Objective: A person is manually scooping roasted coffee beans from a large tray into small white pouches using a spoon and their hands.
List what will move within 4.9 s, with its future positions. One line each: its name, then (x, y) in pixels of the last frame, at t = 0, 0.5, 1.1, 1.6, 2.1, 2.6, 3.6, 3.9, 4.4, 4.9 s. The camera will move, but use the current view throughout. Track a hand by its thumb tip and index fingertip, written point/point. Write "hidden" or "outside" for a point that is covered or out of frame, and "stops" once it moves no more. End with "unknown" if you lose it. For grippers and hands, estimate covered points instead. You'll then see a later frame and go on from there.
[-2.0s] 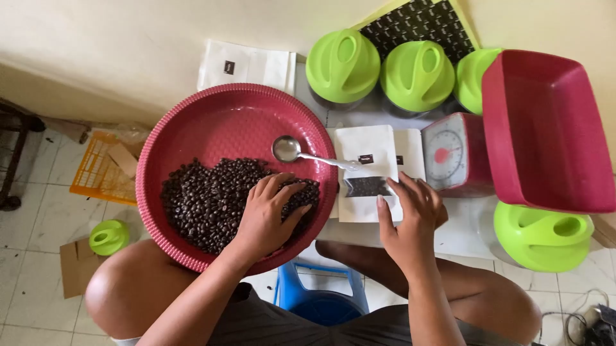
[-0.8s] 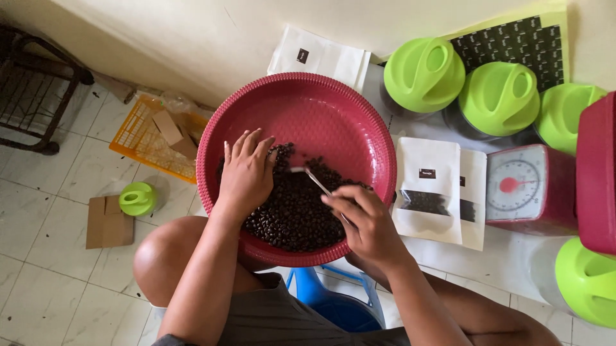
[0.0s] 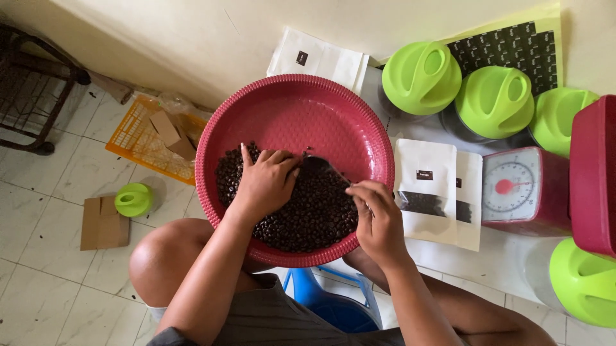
metal spoon: (342, 178) (352, 218) (352, 159) (322, 179) (336, 207) (371, 168) (340, 209) (377, 177) (348, 192) (367, 186)
left hand: (297, 170)/(298, 158) (287, 178)/(275, 192) (272, 154)/(266, 152) (276, 165)/(279, 159) (260, 174)/(272, 169) (256, 166)/(272, 150) (276, 185)/(287, 192) (267, 192)/(287, 188) (266, 184)/(290, 172) (282, 179)/(297, 169)
right hand: (357, 199)/(349, 190) (381, 245)/(362, 243) (360, 173)/(349, 164) (341, 195)/(329, 193) (363, 235)/(349, 230) (392, 189)/(381, 181) (370, 238)/(357, 235) (395, 196)/(382, 189) (372, 204)/(358, 205) (390, 208)/(375, 201)

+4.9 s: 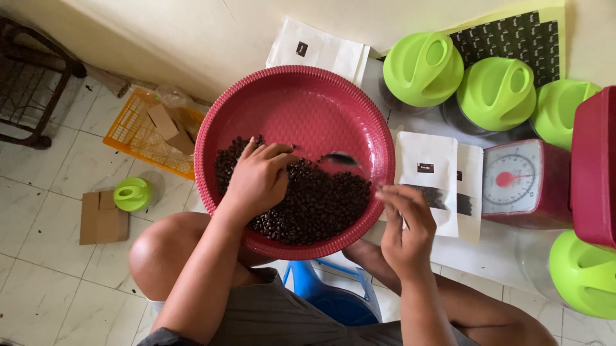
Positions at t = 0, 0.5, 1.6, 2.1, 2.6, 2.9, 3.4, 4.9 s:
metal spoon: (369, 179) (344, 180) (385, 168) (360, 194) (336, 203) (366, 171) (328, 179) (285, 161)
pile of roasted coffee beans: (297, 201) (301, 203) (294, 201) (297, 203) (293, 201) (294, 202) (290, 202) (281, 199)
left hand: (283, 172)/(298, 162) (290, 178)/(298, 168) (263, 162)/(274, 147) (278, 174)/(286, 171) (266, 185)/(281, 189) (263, 176)/(280, 169) (264, 158)/(272, 144) (241, 159)/(252, 138)
right hand: (391, 200)/(377, 194) (369, 189)/(356, 193) (401, 185)/(390, 182) (387, 196)/(374, 203) (368, 231)/(357, 228) (384, 188)/(372, 184) (351, 184)/(341, 190) (307, 166)/(298, 171)

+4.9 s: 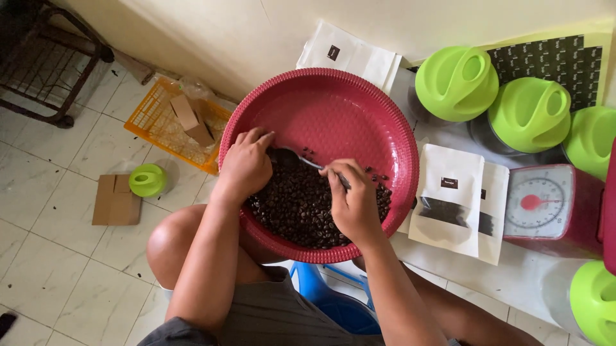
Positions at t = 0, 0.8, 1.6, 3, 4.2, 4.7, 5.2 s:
metal spoon: (311, 164) (352, 158) (336, 202) (380, 203) (395, 189) (362, 165) (336, 184)
pile of roasted coffee beans: (300, 201) (306, 202) (310, 207) (315, 207) (315, 206) (311, 205) (305, 206)
left hand: (263, 157)/(275, 137) (262, 169)/(278, 163) (273, 165)/(285, 158) (295, 178)/(310, 165) (284, 188)/(302, 194) (270, 173)/(296, 165) (264, 160)/(284, 141)
right hand: (333, 172)/(322, 176) (367, 173)/(354, 172) (366, 221)/(352, 225) (409, 211)/(395, 214) (422, 211)/(409, 205) (383, 178)/(370, 179) (363, 189)/(351, 195)

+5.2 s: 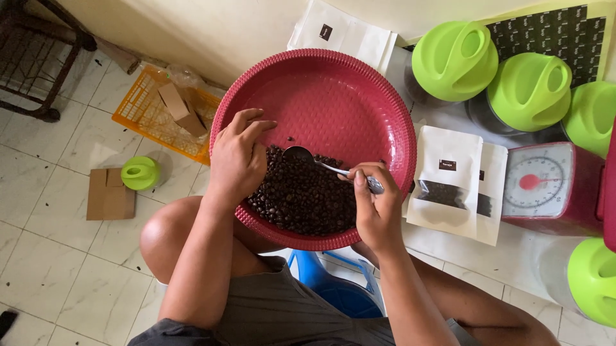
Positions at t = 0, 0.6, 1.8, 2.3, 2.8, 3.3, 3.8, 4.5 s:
metal spoon: (332, 169) (357, 168) (381, 176) (387, 179) (390, 180) (394, 181) (402, 185) (532, 232)
left hand: (256, 147)/(276, 126) (262, 150)/(284, 130) (278, 161)/(302, 148) (278, 161)/(303, 147) (280, 161)/(303, 147) (280, 161)/(305, 148) (281, 163)/(310, 150) (397, 195)/(426, 189)
right hand: (359, 173)/(348, 180) (379, 191)/(366, 191) (415, 179)/(402, 184) (424, 181)/(411, 182) (428, 182)/(415, 182) (431, 180)/(419, 181) (443, 185)/(430, 186) (613, 258)/(600, 255)

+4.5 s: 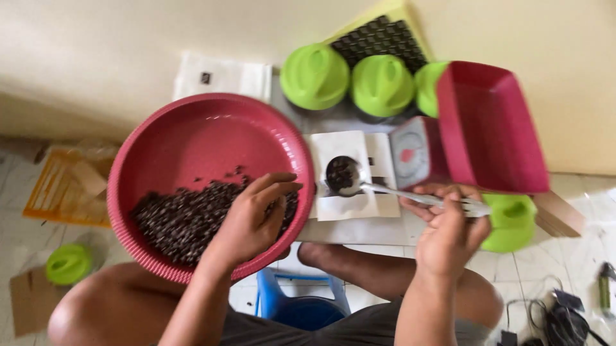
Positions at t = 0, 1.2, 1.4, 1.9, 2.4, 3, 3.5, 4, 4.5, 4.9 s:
metal spoon: (402, 194) (522, 187) (392, 169) (291, 187) (305, 186) (311, 183) (317, 184) (318, 184) (365, 184) (532, 196)
pile of roasted coffee beans: (197, 221) (197, 221) (197, 221) (237, 226) (237, 225) (245, 224) (250, 223) (253, 223) (207, 219) (207, 219)
left hand: (282, 199)/(304, 186) (393, 196)/(419, 167) (316, 200)/(332, 178) (235, 196)/(242, 179) (224, 204)/(243, 183) (226, 206)/(246, 185) (225, 207)/(247, 188) (225, 207)/(248, 187) (259, 211)/(284, 189) (355, 212)/(395, 190)
right hand: (456, 194)/(449, 195) (574, 242)/(572, 235) (424, 200)/(418, 193) (308, 187)/(303, 191) (331, 175)/(324, 177) (338, 169)/(335, 170) (345, 169)/(342, 169) (346, 168)/(343, 169) (409, 174)/(404, 174) (601, 213)/(590, 209)

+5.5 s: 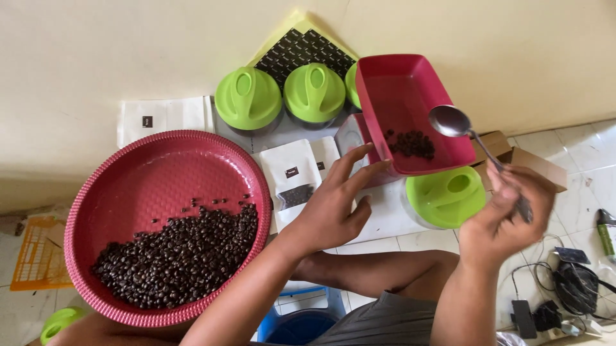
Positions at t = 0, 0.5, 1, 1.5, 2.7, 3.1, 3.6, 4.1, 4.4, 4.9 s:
metal spoon: (484, 151) (296, 199) (228, 227) (254, 205) (260, 204) (275, 201) (428, 171) (471, 138) (471, 153) (251, 198)
pile of roasted coffee beans: (178, 258) (166, 262) (223, 254) (227, 252) (225, 254) (179, 257) (179, 257) (179, 257) (179, 257) (218, 251)
left hand: (361, 199)/(388, 161) (209, 225)/(217, 205) (201, 237)/(198, 218) (194, 235)/(191, 216) (190, 236)/(193, 220) (189, 236)/(197, 219) (302, 206)/(313, 183) (378, 184)/(384, 150) (337, 191)/(349, 170) (199, 232)/(199, 220)
right hand: (515, 186)/(507, 174) (325, 221)/(320, 215) (244, 215)/(243, 224) (272, 187)/(269, 189) (281, 182)/(281, 184) (299, 178)/(297, 179) (475, 169)/(472, 165) (497, 163)/(490, 153) (503, 202)/(498, 189) (267, 207)/(259, 205)

